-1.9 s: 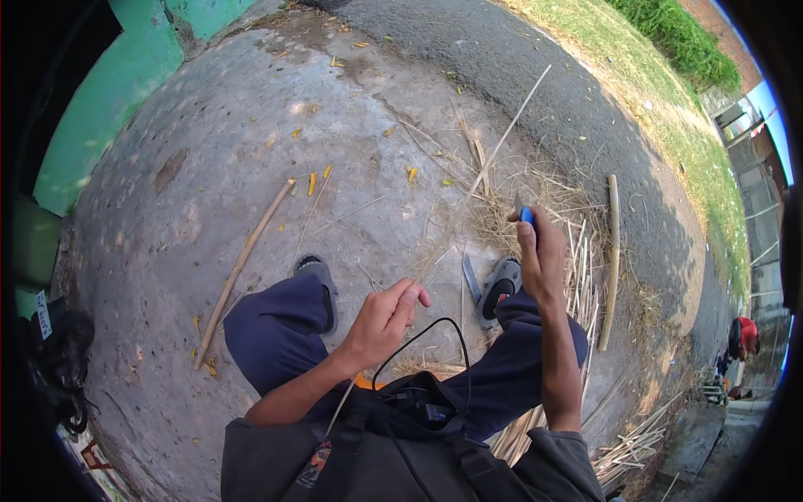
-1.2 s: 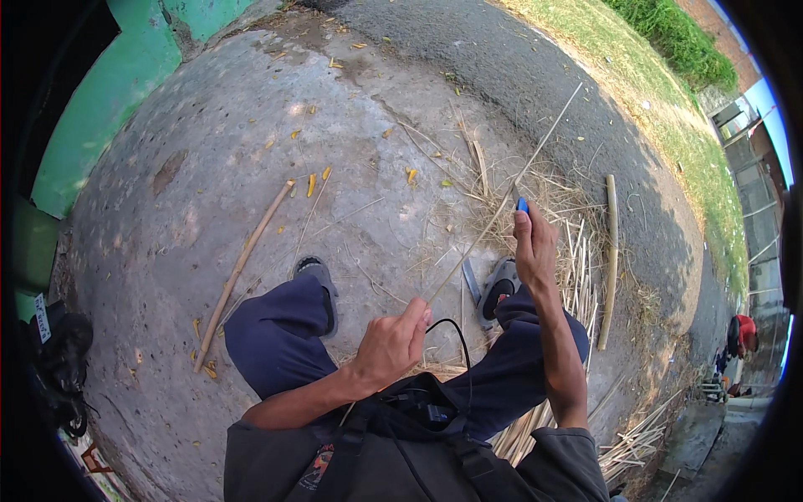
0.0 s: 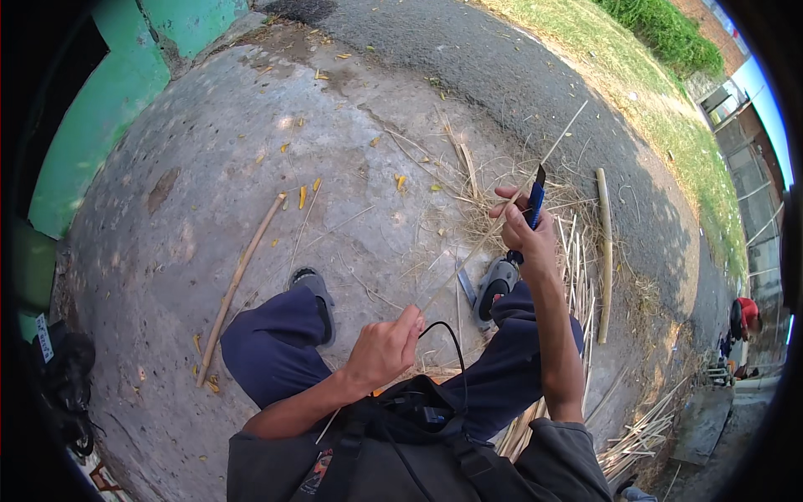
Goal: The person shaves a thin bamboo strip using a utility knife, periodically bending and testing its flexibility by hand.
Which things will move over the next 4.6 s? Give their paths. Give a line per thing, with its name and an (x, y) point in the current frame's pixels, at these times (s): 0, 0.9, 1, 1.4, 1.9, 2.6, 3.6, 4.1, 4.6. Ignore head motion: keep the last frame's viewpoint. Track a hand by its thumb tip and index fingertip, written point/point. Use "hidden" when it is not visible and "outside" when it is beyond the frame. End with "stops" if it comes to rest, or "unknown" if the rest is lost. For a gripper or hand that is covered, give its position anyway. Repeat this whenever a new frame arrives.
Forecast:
thin bamboo strip: (473, 250) (441, 235) (441, 235) (439, 236) (437, 234) (439, 238) (450, 233) (446, 243) (439, 239)
blue utility knife: (534, 203) (443, 271) (443, 271) (448, 264) (451, 250) (448, 253) (455, 273) (454, 261) (466, 263)
left hand: (416, 324)/(415, 325) (410, 294)/(413, 298) (409, 293)/(412, 296) (408, 295)/(410, 300) (408, 288)/(409, 295) (411, 291)/(411, 299) (417, 291)/(422, 296) (417, 299)/(417, 301) (411, 297)/(413, 306)
right hand: (508, 203)/(502, 199) (430, 283)/(446, 274) (430, 283)/(446, 275) (432, 274)/(455, 268) (435, 257)/(461, 254) (435, 264)/(459, 258) (444, 283)/(457, 269) (443, 272)/(464, 265) (455, 272)/(470, 264)

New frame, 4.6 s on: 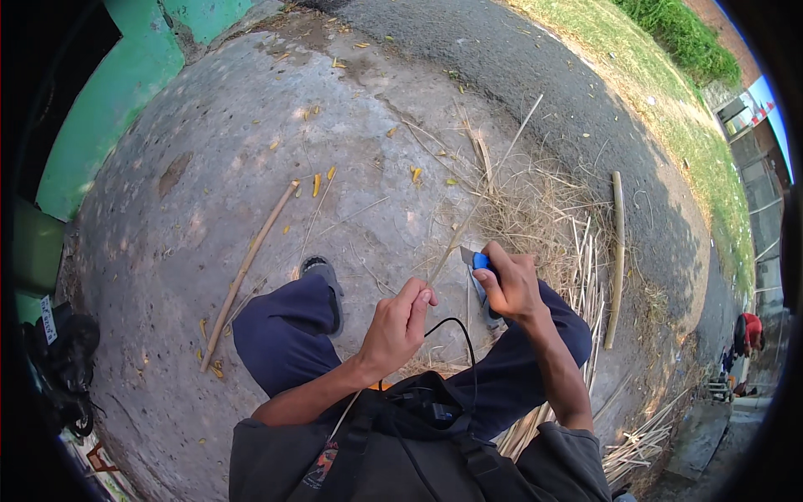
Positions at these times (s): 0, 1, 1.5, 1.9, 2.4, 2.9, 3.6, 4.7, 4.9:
thin bamboo strip: (458, 236) (470, 264) (469, 250) (461, 248) (470, 253) (461, 235) (463, 238) (482, 257) (466, 242)
blue utility knife: (483, 262) (611, 197) (505, 251) (500, 256) (511, 251) (509, 244) (465, 268) (553, 217) (504, 258)
left hand: (426, 293)/(428, 303) (430, 317)/(431, 325) (438, 302)/(444, 310) (435, 299)/(440, 301) (440, 300)/(449, 312) (430, 289)/(445, 289) (432, 285)/(439, 301) (442, 307)/(440, 330) (430, 291)/(431, 314)
right hand: (472, 270)/(488, 263) (621, 182)/(601, 205) (464, 269)/(470, 251) (462, 261)/(467, 262) (473, 256)/(473, 257) (483, 244)/(494, 215) (458, 277)/(465, 267) (551, 217)/(544, 230) (493, 262)/(502, 260)

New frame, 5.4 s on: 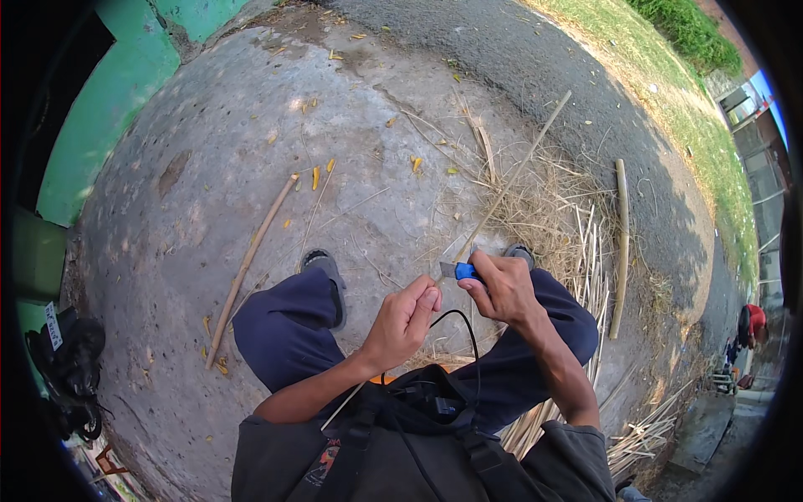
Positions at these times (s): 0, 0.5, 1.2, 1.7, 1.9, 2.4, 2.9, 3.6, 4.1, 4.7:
thin bamboo strip: (472, 237) (472, 243) (465, 238) (463, 239) (465, 238) (465, 237) (461, 232) (461, 231) (466, 230) (483, 254)
blue utility knife: (467, 271) (510, 248) (464, 270) (484, 271) (463, 274) (473, 258) (500, 257) (467, 255) (585, 206) (594, 197)
left hand: (435, 291)/(433, 310) (435, 299)/(433, 313) (432, 293)/(431, 304) (428, 292)/(428, 311) (431, 294)/(432, 313) (432, 291)/(429, 311) (427, 291)/(427, 306) (429, 290)/(429, 306) (429, 293)/(432, 304) (440, 308)/(441, 314)
right hand: (455, 279)/(479, 274) (498, 254)/(513, 252) (454, 278)/(477, 272) (470, 281)/(486, 271) (451, 283)/(472, 277) (460, 269)/(483, 264) (489, 264)/(503, 259) (459, 259)/(480, 259) (575, 191)/(568, 177) (569, 188)/(569, 188)

